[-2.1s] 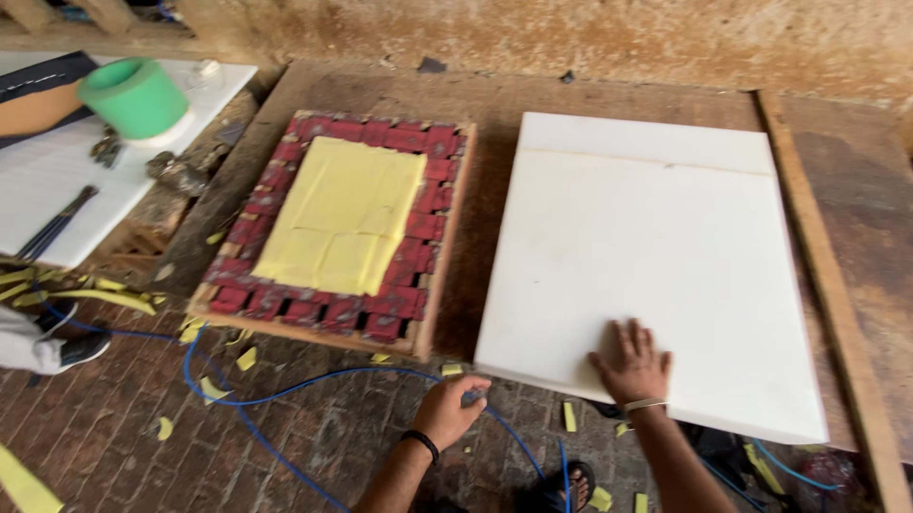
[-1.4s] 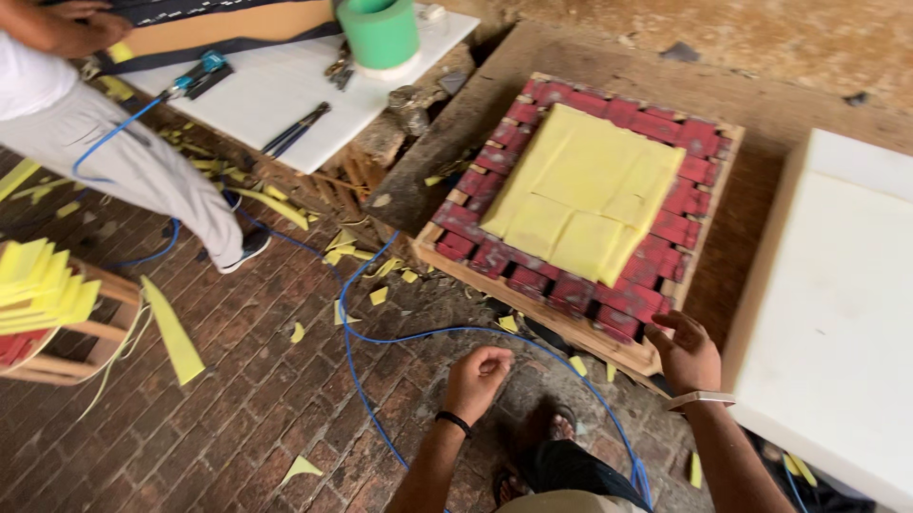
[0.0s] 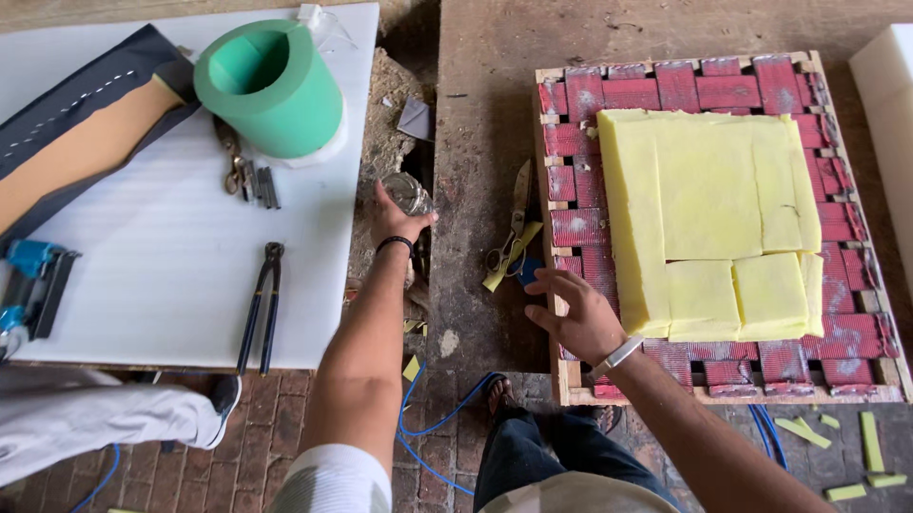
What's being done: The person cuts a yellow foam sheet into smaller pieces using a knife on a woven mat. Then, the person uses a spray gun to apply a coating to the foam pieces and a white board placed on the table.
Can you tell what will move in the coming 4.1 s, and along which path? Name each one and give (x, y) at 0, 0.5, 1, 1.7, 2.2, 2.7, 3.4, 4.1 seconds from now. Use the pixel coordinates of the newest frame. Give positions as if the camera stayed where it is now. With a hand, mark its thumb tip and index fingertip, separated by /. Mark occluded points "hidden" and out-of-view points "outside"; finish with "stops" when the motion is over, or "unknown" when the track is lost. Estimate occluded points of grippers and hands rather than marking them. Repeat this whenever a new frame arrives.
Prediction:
metal spray gun with cup: (408, 197) (394, 179) (594, 269) outside outside outside outside outside
blue air hose: (421, 430) (421, 430) (534, 499) outside outside outside outside outside
left hand: (433, 218)/(374, 181) (417, 195)/(362, 154) (634, 268)/(526, 145) outside outside outside outside outside
right hand: (531, 312)/(531, 289) (532, 344)/(532, 319) (515, 377)/(584, 306) outside outside outside outside outside

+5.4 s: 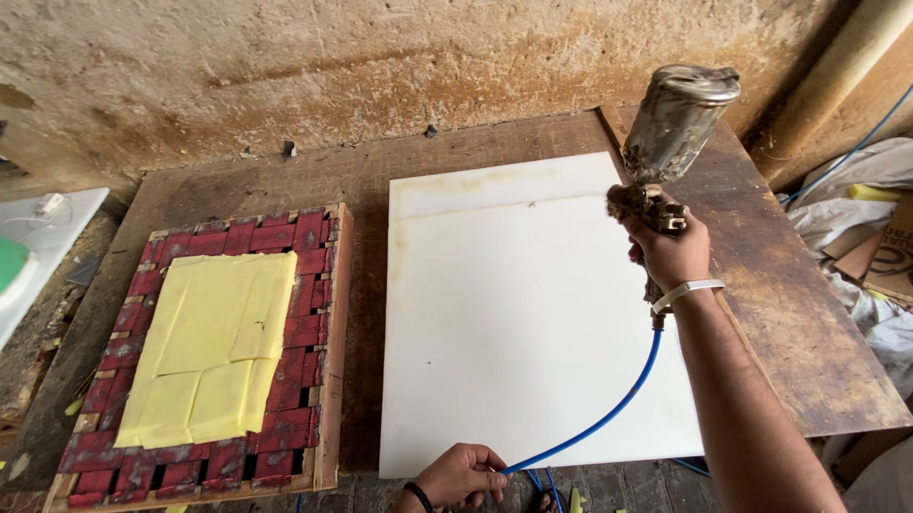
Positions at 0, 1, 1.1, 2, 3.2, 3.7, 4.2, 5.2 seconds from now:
metal spray gun with cup: (668, 154) (754, 165) (760, 166) (787, 249) (839, 397) (838, 475) (668, 456) (451, 397)
blue air hose: (588, 430) (641, 433) (641, 434) (650, 487) outside outside outside outside
left hand: (500, 477)/(502, 477) (541, 463)/(539, 454) (541, 461)/(540, 453) (541, 472)/(541, 454) outside/(554, 497) outside outside outside
right hand: (626, 219)/(642, 197) (706, 233)/(730, 209) (709, 233)/(733, 209) (739, 313)/(755, 291) (781, 464)/(800, 432) outside/(791, 506) outside/(637, 489) (428, 492)/(451, 442)

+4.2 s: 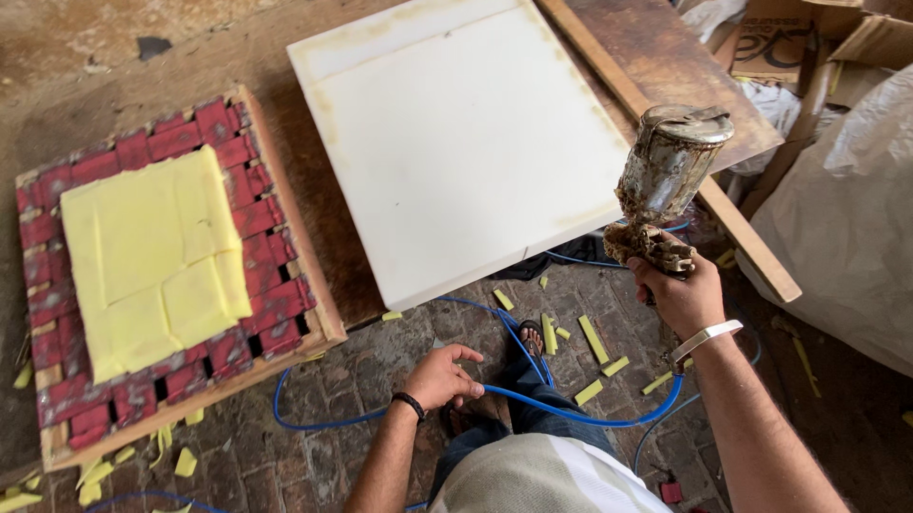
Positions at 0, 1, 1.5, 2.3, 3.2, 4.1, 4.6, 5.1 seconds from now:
metal spray gun with cup: (662, 192) (475, 201) (456, 141) (501, 196) (761, 148) (701, 14) outside (545, 11)
blue air hose: (578, 416) (501, 429) (492, 378) (489, 387) (604, 377) (581, 304) (548, 283) (541, 279)
left hand: (480, 390)/(480, 361) (419, 432)/(413, 405) (419, 405)/(410, 381) (458, 388)/(451, 363) (499, 358)/(497, 334) (475, 353)/(471, 345) (446, 356)/(439, 345) (445, 346)/(436, 338)
right hand: (633, 263)/(640, 233) (478, 287)/(482, 247) (462, 228)/(469, 185) (519, 270)/(514, 248) (706, 220)/(725, 195) (646, 105)/(654, 94) (549, 80)/(553, 67) (536, 95)/(545, 65)

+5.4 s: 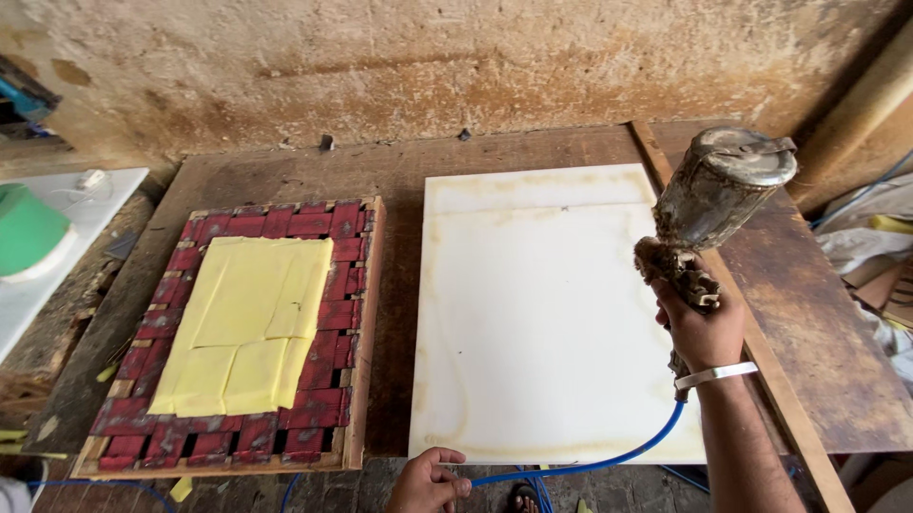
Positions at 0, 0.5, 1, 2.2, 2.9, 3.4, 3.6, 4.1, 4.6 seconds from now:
metal spray gun with cup: (706, 214) (799, 255) (834, 282) (599, 372) (649, 389) (659, 391) (645, 394) (739, 353) (751, 372)
blue air hose: (585, 467) (614, 493) (613, 505) outside outside outside outside outside outside
left hand: (469, 481)/(463, 463) (489, 478)/(485, 459) (484, 477)/(479, 459) outside/(397, 494) outside/(398, 490) outside/(460, 493) outside/(467, 489) (472, 498)/(465, 474) (504, 503)/(498, 475)
right hand: (659, 282)/(682, 253) (729, 320)/(757, 293) (742, 341)/(774, 317) (568, 459)/(591, 420) (581, 469)/(605, 431) (615, 493)/(634, 437) (620, 496)/(638, 440) (676, 436)/(687, 408) (712, 460)/(733, 417)

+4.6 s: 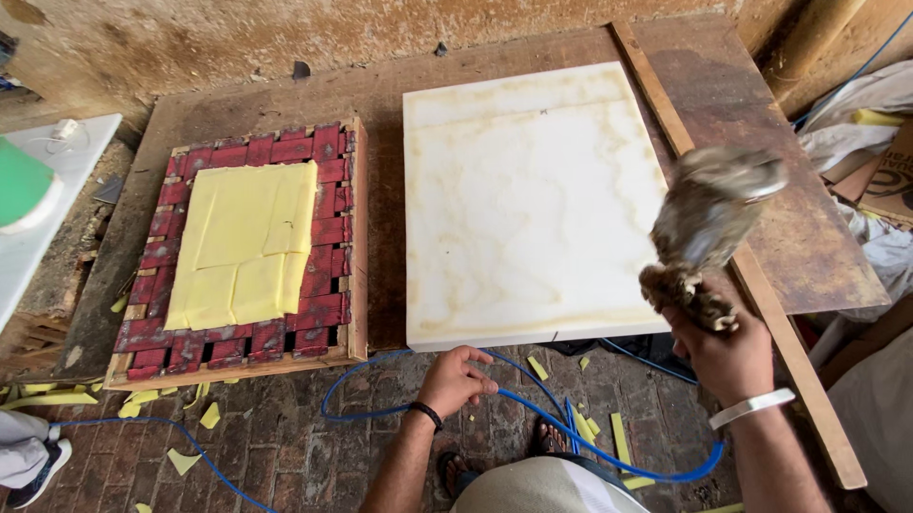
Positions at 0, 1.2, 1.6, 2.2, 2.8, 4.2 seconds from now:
metal spray gun with cup: (705, 235) (771, 242) (838, 178) (816, 246) (780, 134) (649, 263)
blue air hose: (599, 453) (661, 456) (667, 420) (680, 469) (635, 392) (619, 478)
left hand: (493, 384)/(487, 364) (550, 389)/(550, 371) (535, 391)/(529, 373) (563, 401)/(560, 380) (517, 395)/(508, 377) (513, 418)/(507, 392)
right hand: (670, 316)/(691, 280) (731, 322)/(744, 286) (763, 262)/(794, 227) (767, 324)/(785, 289) (716, 218)/(750, 179) (640, 343)/(653, 305)

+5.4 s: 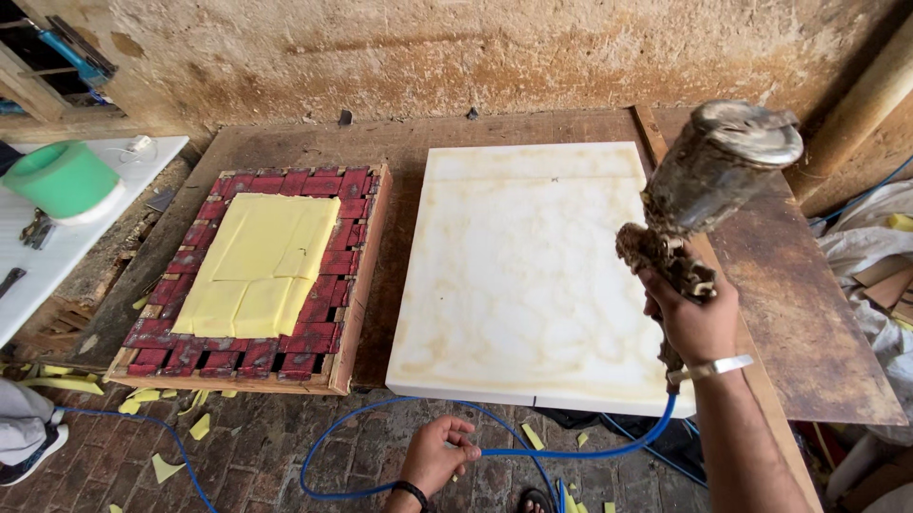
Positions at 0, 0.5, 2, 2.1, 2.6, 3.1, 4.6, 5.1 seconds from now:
metal spray gun with cup: (702, 197) (740, 162) (519, 278) (483, 277) (458, 255) (469, 209) (823, 318) (794, 274)
blue air hose: (585, 455) (595, 427) (406, 512) outside (348, 490) (358, 433) (539, 497) (577, 473)
left hand: (477, 450)/(471, 434) (486, 435)/(480, 423) (323, 487)/(324, 461) (304, 494)/(308, 464) (278, 476)/(281, 449) (294, 424)/(299, 403) (445, 442)/(447, 422) (468, 435)/(468, 415)
right hand: (644, 274)/(655, 255) (681, 237)/(710, 209) (472, 346)/(492, 315) (449, 350)/(467, 324) (421, 317)/(438, 304) (429, 274)/(447, 255) (714, 369)/(744, 346) (713, 328)/(720, 328)

